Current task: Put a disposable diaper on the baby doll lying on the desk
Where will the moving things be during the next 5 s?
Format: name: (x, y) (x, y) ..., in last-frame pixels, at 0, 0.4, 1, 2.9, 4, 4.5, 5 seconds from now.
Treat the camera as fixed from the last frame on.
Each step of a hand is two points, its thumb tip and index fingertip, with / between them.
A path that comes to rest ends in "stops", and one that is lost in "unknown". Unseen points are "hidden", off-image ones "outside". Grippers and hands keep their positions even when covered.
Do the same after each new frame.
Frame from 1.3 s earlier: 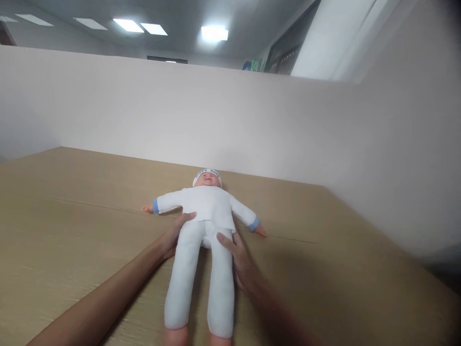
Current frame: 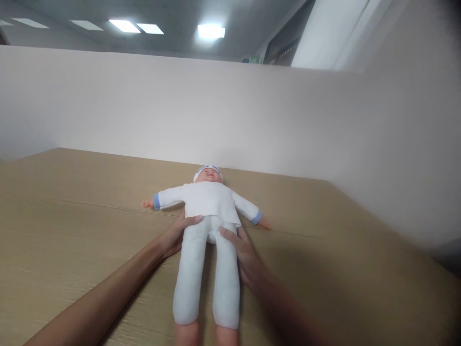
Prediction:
left hand: (201, 218)/(210, 203) (200, 215)/(209, 203) (201, 216)/(203, 198) unknown
right hand: (221, 227)/(223, 211) (220, 226)/(223, 210) (221, 223)/(221, 213) outside unknown

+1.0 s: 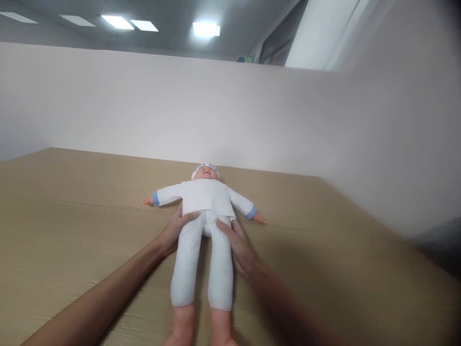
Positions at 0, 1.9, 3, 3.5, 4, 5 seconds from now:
right hand: (217, 218)/(217, 209) outside unknown

